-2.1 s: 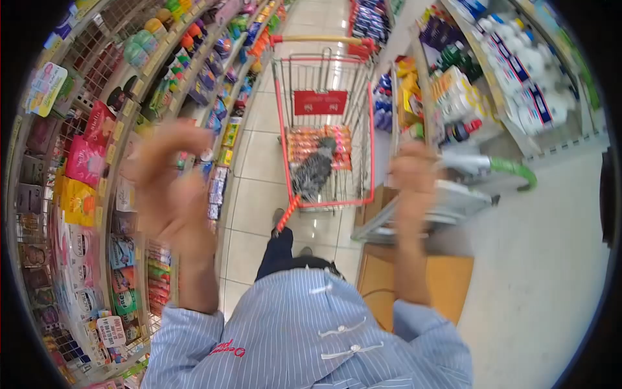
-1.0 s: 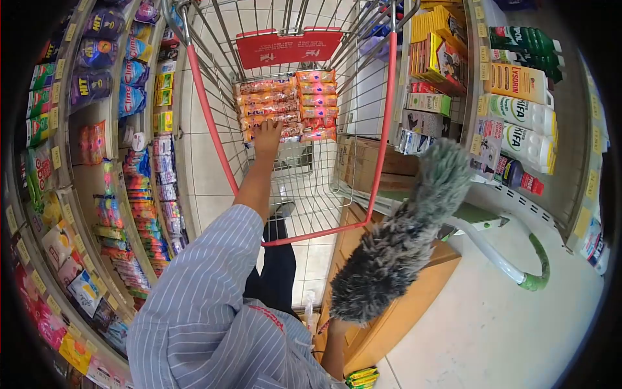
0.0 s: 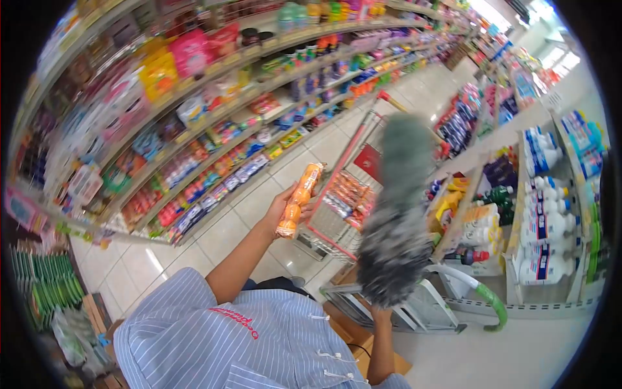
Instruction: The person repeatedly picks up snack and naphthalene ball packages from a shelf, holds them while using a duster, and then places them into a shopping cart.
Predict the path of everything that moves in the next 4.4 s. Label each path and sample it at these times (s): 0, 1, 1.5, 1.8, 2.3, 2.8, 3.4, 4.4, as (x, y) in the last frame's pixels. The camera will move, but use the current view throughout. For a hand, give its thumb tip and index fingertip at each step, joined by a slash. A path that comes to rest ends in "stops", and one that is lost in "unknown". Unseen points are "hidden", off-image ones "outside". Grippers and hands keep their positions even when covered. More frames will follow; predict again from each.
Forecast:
gray fluffy duster with red handle: (397, 224) (158, 291) (148, 289) (149, 288) (131, 302) (133, 306) (165, 272) (325, 204)
orange naphthalene ball pack: (300, 199) (149, 285) (148, 286) (148, 295) (128, 304) (135, 287) (153, 275) (162, 246)
left hand: (297, 180)/(313, 190) (131, 262)/(143, 261) (137, 268)/(145, 270) (134, 271)/(143, 270) (117, 283)/(117, 280) (123, 275)/(131, 266) (145, 260)/(157, 251) (163, 239)/(150, 232)
right hand: (373, 290)/(377, 286) (271, 304)/(269, 293) (263, 301)/(262, 289) (259, 294)/(258, 282) (241, 297)/(237, 284) (245, 302)/(245, 290) (274, 288)/(276, 281) (342, 215)/(337, 218)

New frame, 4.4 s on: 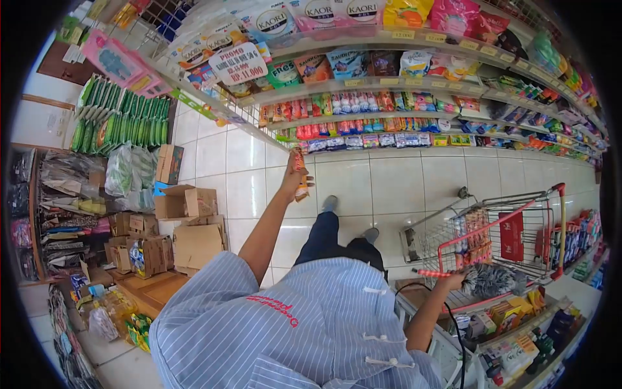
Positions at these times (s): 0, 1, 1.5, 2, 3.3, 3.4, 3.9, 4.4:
gray fluffy duster with red handle: (489, 282) (474, 264) (473, 260) (475, 261) (498, 299) (501, 299) (494, 298) (508, 298)
orange naphthalene ball pack: (299, 175) (277, 109) (277, 112) (276, 111) hidden hidden hidden hidden
orange naphthalene ball pack: hidden hidden hidden hidden (489, 248) (489, 248) (477, 240) (493, 263)
left hand: (307, 172)/(294, 152) (281, 104)/(284, 103) (281, 103)/(278, 103) (282, 101)/(280, 97) (492, 259)/(494, 260) (486, 251)/(489, 251) (473, 240)/(479, 238) (501, 256)/(498, 256)
right hand: (471, 270)/(465, 267) (455, 262)/(450, 270) (456, 258)/(452, 268) (459, 257)/(454, 268) (471, 300)/(475, 302) (476, 301)/(479, 302) (477, 301)/(480, 305) (482, 302)/(486, 304)

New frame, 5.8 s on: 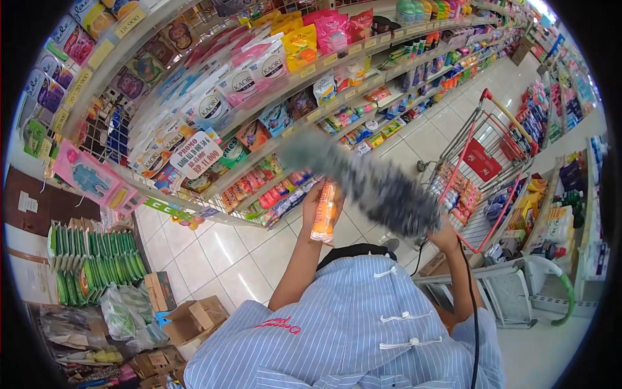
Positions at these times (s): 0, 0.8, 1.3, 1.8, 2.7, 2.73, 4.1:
gray fluffy duster with red handle: (374, 190) (394, 173) (367, 185) (354, 193) (404, 174) (413, 172) (462, 201)
orange naphthalene ball pack: (327, 207) (335, 190) (314, 211) (304, 215) (288, 210) (284, 210) (227, 192)
left hand: (322, 177)/(338, 164) (325, 173)/(340, 172) (306, 184)/(321, 183) (292, 196)/(306, 190) (283, 198)/(290, 198) (279, 199)/(285, 198) (226, 185)/(219, 183)
right hand: (424, 229)/(424, 220) (429, 238)/(431, 227) (415, 231)/(414, 223) (407, 230)/(407, 221) (410, 220)/(415, 217) (413, 218)/(418, 219) (447, 219)/(454, 221)

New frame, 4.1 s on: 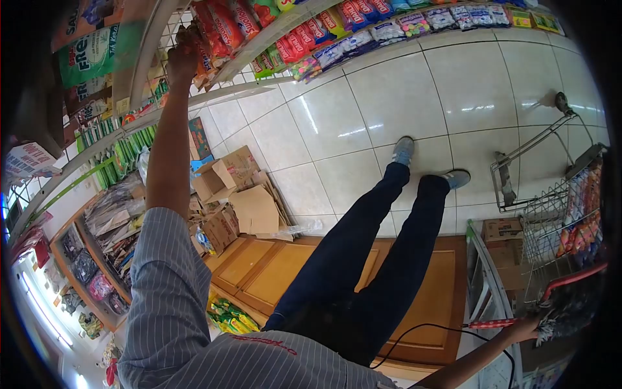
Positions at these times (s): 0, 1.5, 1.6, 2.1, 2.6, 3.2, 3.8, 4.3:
gray fluffy duster with red handle: (573, 313) hidden hidden (562, 337) (566, 340) hidden (376, 358) (339, 344)
orange naphthalene ball pack: hidden (599, 226) (599, 226) (594, 215) (590, 217) hidden outside (128, 385)
right hand: (546, 307)/(548, 310) (556, 333)/(557, 338) (557, 333)/(558, 337) (544, 334)/(551, 331) (552, 333)/(553, 331) outside/(529, 379) outside outside

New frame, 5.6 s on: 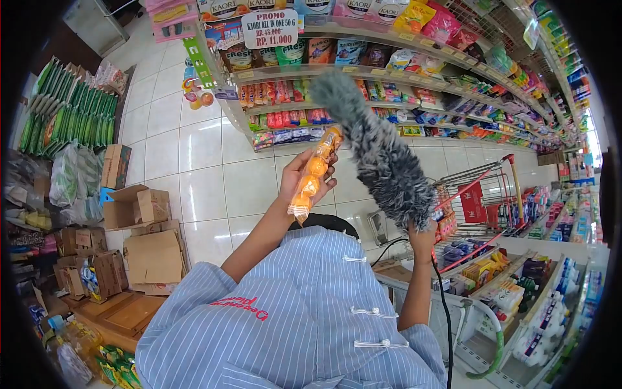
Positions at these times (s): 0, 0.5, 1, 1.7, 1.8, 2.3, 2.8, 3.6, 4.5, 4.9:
gray fluffy duster with red handle: (384, 160) (375, 162) (357, 180) (386, 167) (339, 194) (444, 169) (459, 215) (457, 217) (454, 222) (449, 215)
orange naphthalene ball pack: (315, 175) (318, 185) (315, 191) (335, 171) (341, 161) (353, 163) (276, 106) (261, 92) (289, 97) (289, 97)
left hand: (309, 149)/(330, 148) (316, 154)/(336, 154) (314, 157)/(333, 160) (334, 153)/(352, 155) (337, 152)/(354, 153) (350, 146)/(358, 152) (275, 95)/(269, 92) (268, 75)/(262, 75) (298, 114)/(299, 104) (328, 257)/(319, 256)
right hand: (407, 226)/(412, 219) (406, 228)/(412, 220) (401, 231)/(408, 224) (401, 228)/(406, 222) (395, 235)/(401, 226) (431, 210)/(433, 214) (441, 214)/(437, 224) (436, 226)/(442, 225) (436, 230)/(440, 227) (434, 221)/(434, 222)

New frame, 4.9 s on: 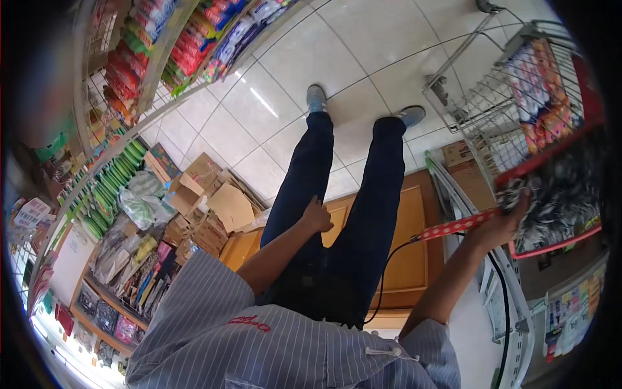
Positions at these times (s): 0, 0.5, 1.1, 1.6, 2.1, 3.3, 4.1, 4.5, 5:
gray fluffy duster with red handle: (559, 194) (572, 260) (562, 237) (564, 233) (564, 227) (238, 260) (41, 221) (96, 228) (167, 245)
orange naphthalene ball pack: hidden hidden (552, 78) (552, 78) (551, 80) (39, 299) (98, 301) (118, 286) (84, 259)
left hand: (331, 225)/(323, 218) (493, 66)/(490, 64) (555, 128)/(555, 113) (538, 117)/(550, 109) (553, 90)/(559, 86) unknown
right hand: (519, 201)/(522, 190) (541, 251)/(544, 245) (521, 239)/(528, 238) (525, 242)/(531, 237) (521, 241)/(532, 235) (375, 367)/(407, 356) (218, 379)/(201, 376) (221, 352)/(205, 346) (250, 336)/(235, 329)

